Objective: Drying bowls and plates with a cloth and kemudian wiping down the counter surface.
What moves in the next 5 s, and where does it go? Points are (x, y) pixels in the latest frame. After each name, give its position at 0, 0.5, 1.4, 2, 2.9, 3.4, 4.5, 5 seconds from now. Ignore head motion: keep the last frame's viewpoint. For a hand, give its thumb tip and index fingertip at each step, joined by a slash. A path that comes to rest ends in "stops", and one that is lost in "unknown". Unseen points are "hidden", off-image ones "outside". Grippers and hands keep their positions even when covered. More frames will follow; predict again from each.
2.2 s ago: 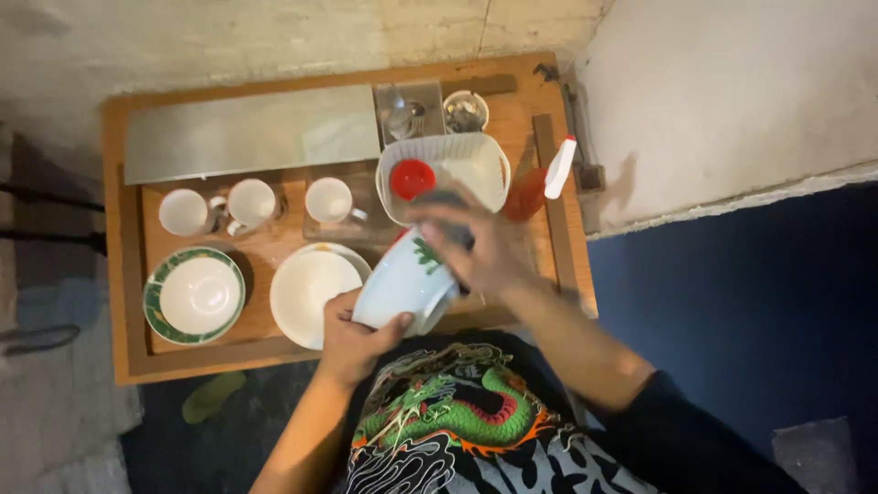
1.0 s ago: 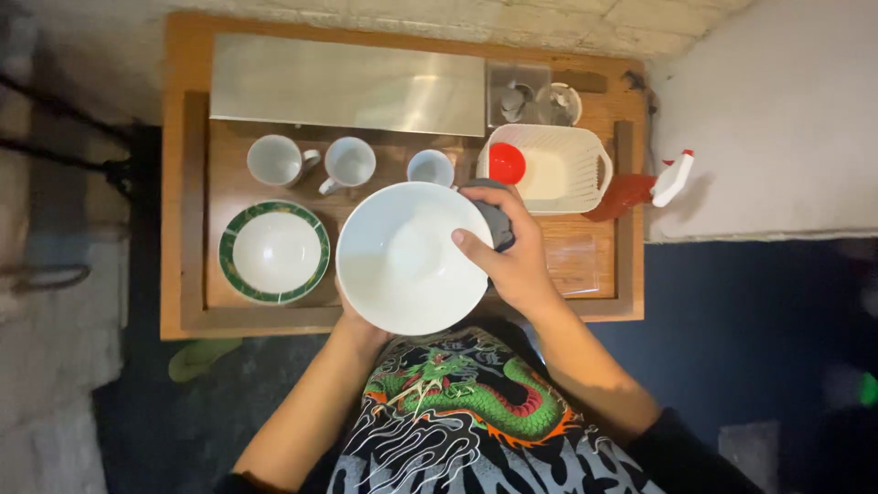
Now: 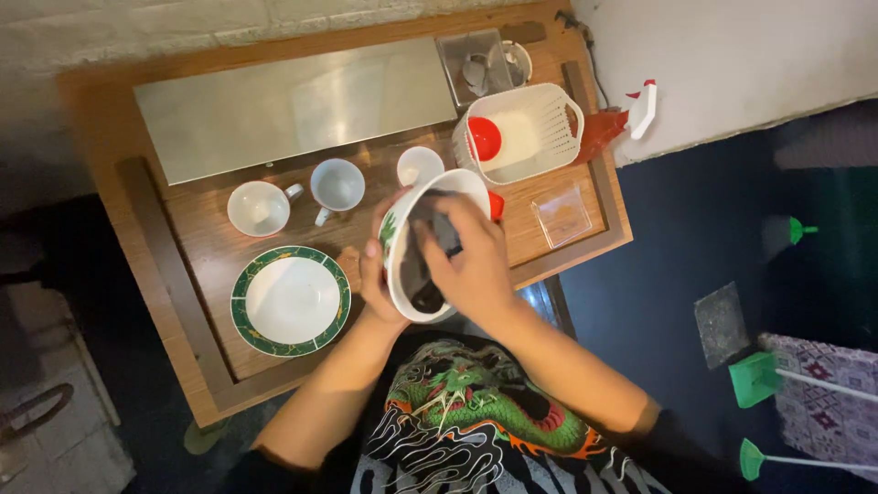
white bowl with green leaf print: (431, 244) (411, 246) (443, 270) (433, 271) (422, 254) stops
green-rimmed white bowl: (291, 301) (291, 301) (291, 301) (291, 301) (292, 297) (294, 323) (506, 223) (511, 227)
dark gray cloth: (429, 252) (508, 211) hidden hidden (379, 309) (420, 326) (557, 279) (561, 217)
left hand: (374, 244)/(408, 195) (344, 236)/(394, 202) (406, 284)/(399, 257) (399, 287)/(385, 251) (251, 319)/(238, 319) (204, 348)/(227, 309) (473, 248)/(469, 196) (467, 255)/(493, 205)
right hand: (422, 227)/(426, 205) (497, 210)/(507, 182) (462, 275)/(474, 273) (451, 275)/(481, 273) (333, 289)/(340, 276) (374, 309)/(358, 301) (574, 287)/(542, 261) (571, 248)/(548, 229)

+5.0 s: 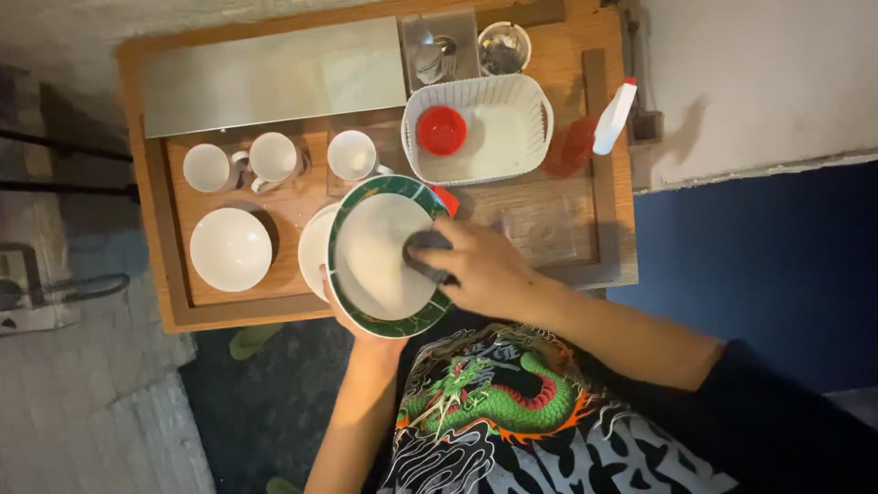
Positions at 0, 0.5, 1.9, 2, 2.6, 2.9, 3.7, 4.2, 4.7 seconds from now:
green-rimmed white bowl: (390, 255) (385, 245) (364, 228) (361, 225) (414, 230) (425, 209) (424, 222) (407, 211) (409, 266)
dark gray cloth: (428, 255) (400, 230) (350, 264) (363, 266) (444, 199) (464, 238) (452, 267) (519, 225) (410, 270)
left hand: (320, 274)/(369, 229) (325, 255)/(371, 217) (288, 235)/(335, 191) (295, 246)/(333, 189) (350, 244)/(383, 209) (359, 244)/(395, 215) (376, 269)/(369, 218) (375, 219)/(382, 201) (398, 221)/(393, 202)
right hand: (435, 291)/(406, 265) (406, 246)/(381, 191) (327, 266)/(325, 230) (351, 239)/(353, 208) (455, 254)/(426, 221) (422, 286)/(409, 265) (482, 286)/(449, 265) (514, 221)/(510, 178) (373, 243)/(347, 210)

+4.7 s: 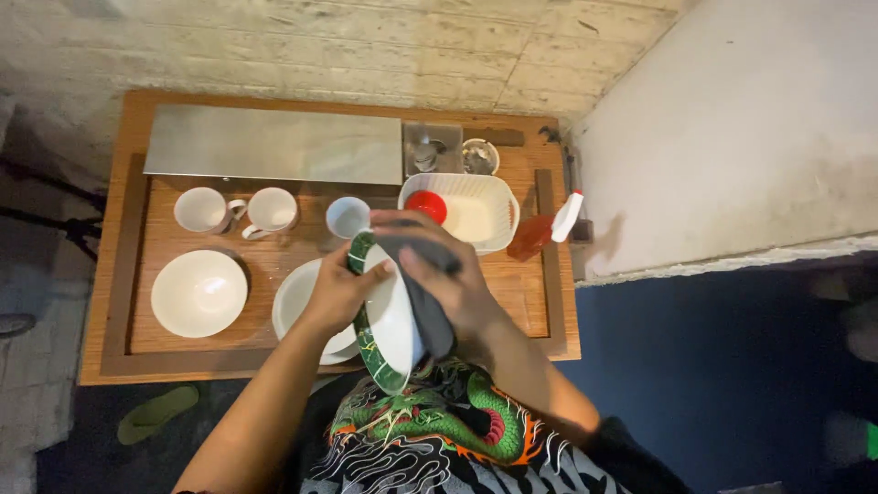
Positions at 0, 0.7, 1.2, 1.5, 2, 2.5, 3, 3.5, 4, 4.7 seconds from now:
green-rimmed white bowl: (388, 310) (255, 249) (289, 290) (248, 233) (294, 295) (305, 266) (277, 267) (273, 268) (274, 288) (341, 301)
dark gray cloth: (427, 285) (277, 281) (274, 269) (318, 258) (303, 257) (336, 263) (318, 283) (314, 278) (356, 279) (445, 284)
left hand: (387, 268)/(383, 252) (317, 253)/(318, 231) (290, 276)/(290, 239) (287, 268)/(287, 228) (288, 276)/(287, 243) (309, 285)/(312, 251) (321, 284)/(327, 250) (329, 285)/(339, 253) (337, 304)/(351, 275) (390, 311)/(408, 288)
right hand: (404, 259)/(382, 234) (272, 261)/(281, 231) (262, 268)/(242, 238) (291, 310)/(275, 273) (258, 266)/(242, 244) (325, 238)/(323, 211) (305, 279)/(299, 244) (313, 256)/(304, 217) (352, 253)/(358, 221) (476, 260)/(452, 235)

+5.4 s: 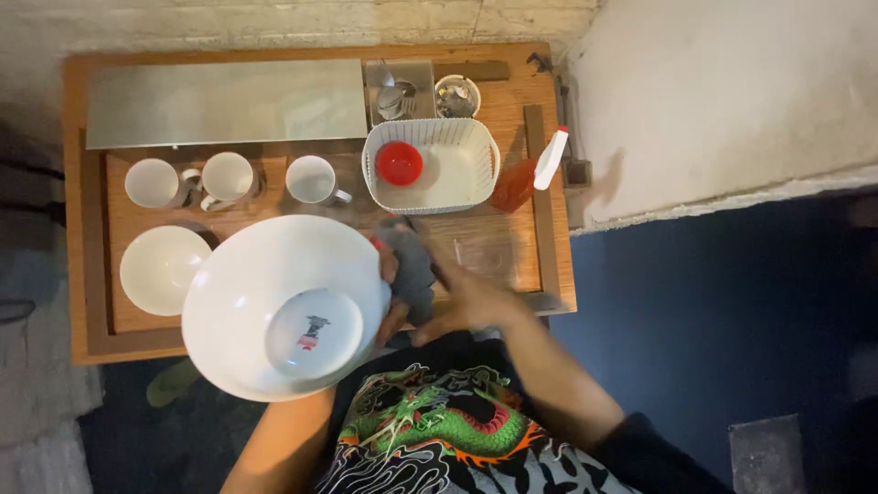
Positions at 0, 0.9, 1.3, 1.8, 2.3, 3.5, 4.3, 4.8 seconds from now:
green-rimmed white bowl: (285, 307) (358, 268) (337, 268) (368, 310) (403, 308) (237, 248) (303, 259) (322, 282)
dark gray cloth: (409, 270) (336, 310) (435, 285) (383, 277) (446, 243) (270, 223) (286, 259) (381, 340)
left hand: (398, 308)/(413, 282) (401, 320)/(415, 296) (384, 326)/(402, 305) (361, 319)/(378, 301) (390, 295)/(405, 284) (194, 296)/(214, 291) (273, 300)/(293, 254) (279, 337)/(293, 327)
right hand: (419, 340)/(405, 227) (352, 350)/(323, 297) (427, 321)/(420, 285) (392, 321)/(366, 275) (446, 237)/(425, 227) (250, 204)/(251, 179) (287, 285)/(286, 238) (387, 296)/(380, 289)

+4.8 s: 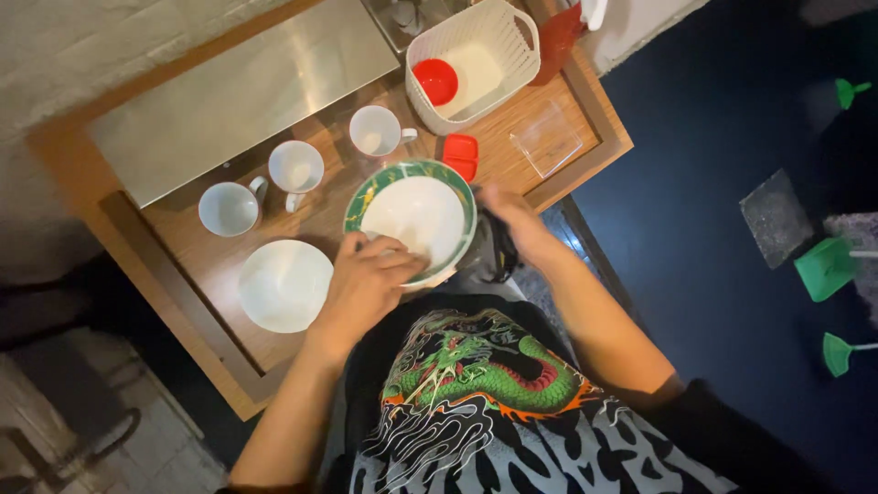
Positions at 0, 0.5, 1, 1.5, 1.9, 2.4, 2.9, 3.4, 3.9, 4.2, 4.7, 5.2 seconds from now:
plain white bowl: (285, 285) (285, 285) (285, 285) (285, 285) (273, 281) (270, 319) (451, 234) (471, 164) (494, 197) (506, 195) (509, 160) (479, 135)
dark gray cloth: (491, 247) (488, 222) (488, 216) (463, 215) (337, 304) (342, 323) (438, 237) (473, 204) (516, 89) (441, 152) (434, 153) (392, 146)
red spray bottle with white nozzle: (569, 30) (569, 30) (569, 30) (569, 30) (569, 30) (569, 30) (569, 30) (569, 30) (569, 30) (569, 30) (596, 12) (567, 143)
left hand: (406, 284)/(417, 266) (408, 278)/(417, 259) (406, 279)/(412, 254) (322, 307)/(299, 282) (271, 305)/(245, 307) (272, 354)/(231, 327) (409, 244)/(409, 212) (443, 184)/(423, 163) (467, 225)/(451, 199) (480, 222)/(476, 199) (471, 184)/(460, 169) (439, 164)/(428, 139)
right hand: (482, 203)/(464, 204) (451, 215)/(461, 207) (447, 212)/(464, 207) (436, 217)/(457, 207) (304, 301)/(299, 250) (332, 326)/(304, 299) (430, 251)/(433, 218) (475, 221)/(457, 187) (561, 70)/(516, 91) (588, 64)/(571, 76) (574, 12)/outside (552, 163)/(527, 144)

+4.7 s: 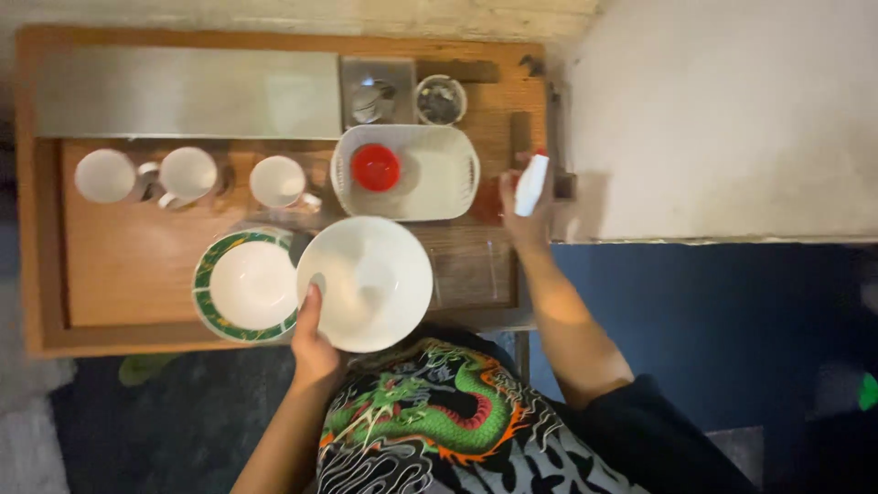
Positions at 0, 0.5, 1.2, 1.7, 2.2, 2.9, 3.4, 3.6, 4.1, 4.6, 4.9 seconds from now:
plain white bowl: (365, 284) (304, 259) (227, 244) (285, 248) (282, 291) (317, 315) (277, 372) (252, 379) (192, 308) (182, 308) (152, 293)
dark gray cloth: (300, 246) (213, 233) (127, 237) (196, 219) (218, 243) (247, 275) (253, 280) (204, 292) (144, 312) (167, 354) (74, 339)
red spray bottle with white nozzle: (512, 192) (375, 305) (279, 344) (355, 310) (521, 204) (481, 181) stops
left hand: (313, 290)/(330, 268) (237, 271)/(273, 238) (145, 265)/(191, 235) (204, 259)/(244, 234) (217, 307)/(247, 273) (243, 323)/(287, 294) (203, 323)/(269, 315) (182, 323)/(245, 312) (92, 307)/(164, 268) (90, 325)/(150, 281) (54, 327)/(116, 278)
right hand: (499, 182)/(537, 152) (369, 313)/(357, 285) (302, 344)/(281, 321) (361, 298)/(357, 266) (504, 185)/(529, 170) (495, 199)/(546, 173) (287, 288)/(271, 255) (195, 303)/(198, 290) (142, 307)/(138, 263) (172, 347)/(168, 313) (83, 315)/(83, 283)

